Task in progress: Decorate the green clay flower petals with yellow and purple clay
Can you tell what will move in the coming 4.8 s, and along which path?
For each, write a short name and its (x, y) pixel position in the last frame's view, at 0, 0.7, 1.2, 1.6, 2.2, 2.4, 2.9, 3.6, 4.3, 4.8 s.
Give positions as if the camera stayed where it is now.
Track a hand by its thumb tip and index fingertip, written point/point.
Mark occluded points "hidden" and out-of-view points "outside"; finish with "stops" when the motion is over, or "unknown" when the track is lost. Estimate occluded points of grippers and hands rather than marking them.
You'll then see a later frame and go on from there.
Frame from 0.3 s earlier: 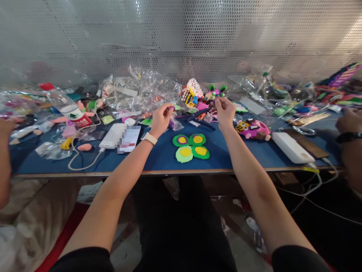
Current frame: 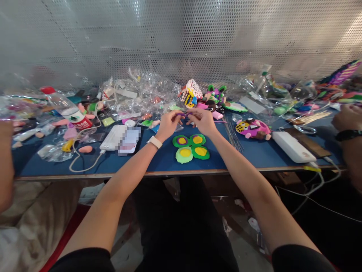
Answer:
small piece of purple clay: (184, 116) (176, 114) (182, 115) (183, 115) (184, 116) (185, 116) (185, 117) (188, 115) (195, 109) (212, 135)
left hand: (182, 114)/(183, 114) (177, 109)/(178, 115) (182, 113)/(181, 118) (183, 114)/(177, 124) (186, 118)/(186, 116) (186, 119)/(185, 120) (184, 118)/(186, 117) (187, 116)/(187, 115) (185, 117)/(186, 114) (183, 120)/(186, 119)

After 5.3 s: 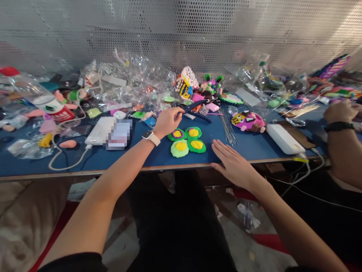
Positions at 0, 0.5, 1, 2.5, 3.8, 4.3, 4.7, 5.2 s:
small piece of purple clay: hidden hidden hidden (212, 146) (196, 127) stops
left hand: (180, 114)/(184, 114) (180, 113)/(183, 113) (179, 115)/(183, 115) (181, 116)/(184, 116) (187, 124)/(195, 127) (185, 124)/(192, 126) (186, 125)/(193, 128) (188, 127)/(193, 131)
right hand: (211, 162)/(209, 144) (204, 162)/(205, 141) (204, 160)/(204, 140) (214, 147)/(208, 147) (198, 128)/(196, 131) stops

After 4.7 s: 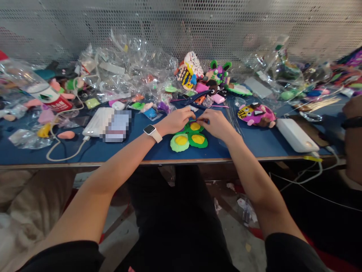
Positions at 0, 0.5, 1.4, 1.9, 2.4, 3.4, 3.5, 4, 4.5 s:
left hand: (187, 118)/(195, 121) (189, 120)/(195, 124) (188, 120)/(196, 123) (188, 121)/(196, 123) (190, 121)/(196, 124) (185, 115)/(193, 119) (185, 115)/(194, 118) (183, 117)/(194, 113) (195, 116)/(206, 96)
right hand: (198, 121)/(195, 123) (200, 122)/(196, 122) (204, 125)/(199, 122) (202, 125)/(199, 123) (201, 125)/(199, 123) (205, 125)/(199, 122) (205, 125)/(199, 122) (203, 125)/(197, 123) (194, 119)/(190, 115)

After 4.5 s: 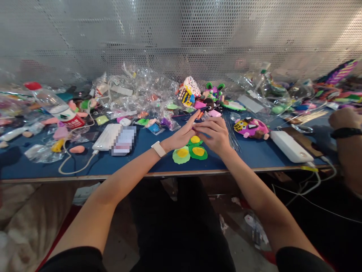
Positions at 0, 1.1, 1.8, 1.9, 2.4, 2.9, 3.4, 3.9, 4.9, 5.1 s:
left hand: (196, 130)/(204, 113) (184, 113)/(185, 117) (185, 116)/(184, 120) (187, 118)/(182, 124) (185, 115)/(187, 117) (188, 118)/(193, 112) (198, 128)/(204, 110) (193, 122)/(195, 106) stops
right hand: (195, 132)/(191, 129) (221, 117)/(216, 114) (207, 121)/(205, 124) (206, 122)/(205, 127) (206, 126)/(202, 127) (203, 127)/(201, 122) (203, 131)/(199, 130) (222, 159)/(215, 151) (203, 166)/(209, 148) (206, 182)/(211, 157)

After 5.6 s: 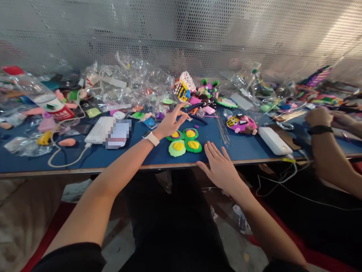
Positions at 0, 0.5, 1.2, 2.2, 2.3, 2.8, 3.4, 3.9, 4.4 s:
left hand: (189, 115)/(190, 103) (189, 115)/(190, 104) (186, 118)/(191, 111) (185, 125)/(186, 122) (186, 128)/(187, 124) (188, 138)/(191, 132) (190, 138)/(192, 134) (193, 139)/(193, 136) (192, 137)/(194, 139)
right hand: (197, 162)/(202, 143) (203, 157)/(205, 144) (214, 150)/(209, 150) (188, 127)/(188, 123) (189, 129)/(189, 125) (196, 136)/(191, 135) (197, 135)/(192, 134) (196, 135)/(194, 135) (197, 135)/(194, 132)

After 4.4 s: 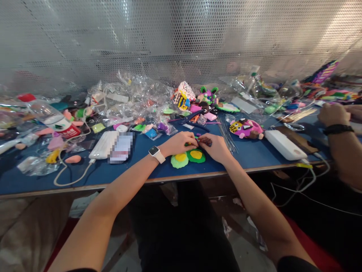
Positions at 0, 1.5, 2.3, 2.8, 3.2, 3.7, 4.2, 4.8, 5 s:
left hand: (195, 147)/(197, 148) (180, 142)/(189, 148) (176, 134)/(180, 140) (175, 132)/(179, 137) (180, 130)/(186, 127) (189, 127)/(190, 126) (190, 129)/(193, 126) (190, 130)/(189, 130) (191, 131)/(192, 128)
right hand: (200, 143)/(196, 141) (201, 145)/(193, 149) (200, 147)/(186, 149) (198, 134)/(193, 134) (192, 130)/(193, 128) (188, 126)/(191, 127) (190, 126)/(193, 126) (186, 131)/(189, 127) (186, 132)/(191, 125)

